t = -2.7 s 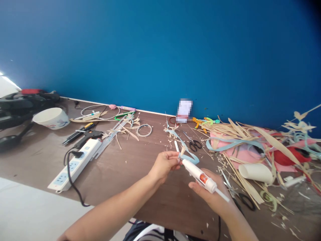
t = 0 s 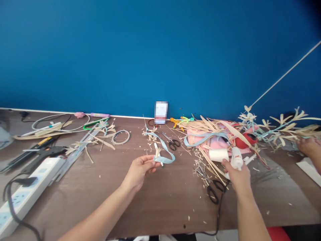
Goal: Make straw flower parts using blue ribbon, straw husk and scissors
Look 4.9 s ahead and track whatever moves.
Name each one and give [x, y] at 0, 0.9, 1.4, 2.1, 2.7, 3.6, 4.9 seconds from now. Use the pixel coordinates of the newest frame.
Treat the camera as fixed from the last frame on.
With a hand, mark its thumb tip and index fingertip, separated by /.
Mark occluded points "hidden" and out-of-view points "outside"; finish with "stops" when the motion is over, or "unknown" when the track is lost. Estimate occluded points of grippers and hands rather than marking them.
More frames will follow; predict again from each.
white hot glue gun: [237, 159] [208, 156] [198, 166] [194, 166] [196, 170] stops
straw flower on wire stem: [158, 153] [158, 153] [159, 154] [159, 153] [161, 156] [159, 158] [159, 161]
light blue ribbon strip: [170, 154] [171, 153] [170, 154] [170, 155] [166, 160] [159, 148] [159, 149]
white paper cup: [219, 155] [199, 153] [202, 152] stops
left hand: [157, 163]/[158, 157] [157, 163]/[158, 158] [159, 163]/[159, 159] [160, 163]/[159, 158] [162, 165]/[162, 160] [159, 167]/[160, 162] [158, 164]/[158, 165]
right hand: [222, 159]/[227, 158] [205, 161]/[208, 155] [196, 171]/[201, 168] [195, 172]/[200, 166] [168, 165]/[167, 156] [158, 160]/[160, 163] [158, 162]/[161, 166]

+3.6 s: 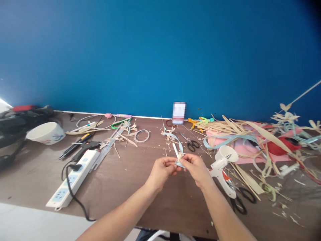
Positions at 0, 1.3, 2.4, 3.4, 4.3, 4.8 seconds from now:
right hand: [179, 159]/[181, 163] [179, 161]/[182, 166] [179, 163]/[181, 167] [180, 163]/[182, 167] [180, 165]/[181, 167] [181, 165]/[180, 170]

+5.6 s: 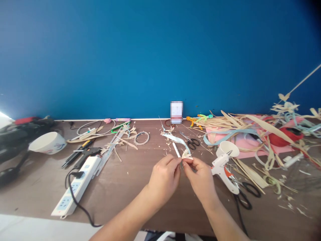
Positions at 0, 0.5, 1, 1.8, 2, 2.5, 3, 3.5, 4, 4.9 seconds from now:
straw flower on wire stem: [186, 155] [185, 156] [178, 153] [173, 151] [171, 153] [170, 155] [169, 153] [168, 153] [165, 152] [156, 152]
light blue ribbon strip: [184, 144] [207, 151] [207, 154] [207, 156] [207, 157] [207, 159] [207, 158] [207, 158] [207, 158] [188, 188]
left hand: [177, 165]/[184, 161] [175, 166]/[185, 161] [177, 161]/[177, 159] [175, 158]/[175, 157] [174, 159]/[175, 159] [173, 159]/[174, 161] [172, 156]/[171, 159] [170, 157]/[170, 160] [167, 156]/[166, 159] [158, 156]/[157, 159]
right hand: [184, 163]/[181, 162] [182, 162]/[182, 164] [177, 159]/[176, 161] [176, 158]/[175, 158] [175, 159]/[173, 160] [175, 159]/[173, 159] [175, 159]/[173, 161] [173, 160]/[171, 162] [172, 161]/[170, 163] unknown

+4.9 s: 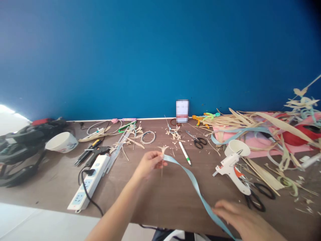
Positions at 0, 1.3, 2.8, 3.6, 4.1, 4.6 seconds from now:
straw flower on wire stem: [163, 151] [182, 162] [181, 159] [187, 159] stops
light blue ribbon strip: [197, 187] [225, 194] [209, 184] [227, 193] stops
left hand: [165, 155]/[164, 158] [183, 166]/[184, 170] [185, 162]/[185, 165] [188, 164]/[188, 166] stops

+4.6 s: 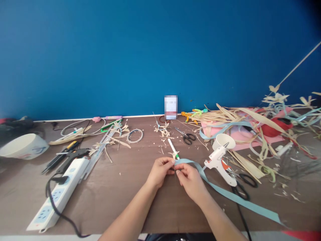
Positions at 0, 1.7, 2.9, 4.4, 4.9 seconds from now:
white hot glue gun: [219, 164] hidden [194, 178] [206, 155] hidden
straw flower on wire stem: [175, 155] [170, 155] stops
light blue ribbon strip: [216, 187] [221, 177] [216, 175] [182, 156] [218, 171]

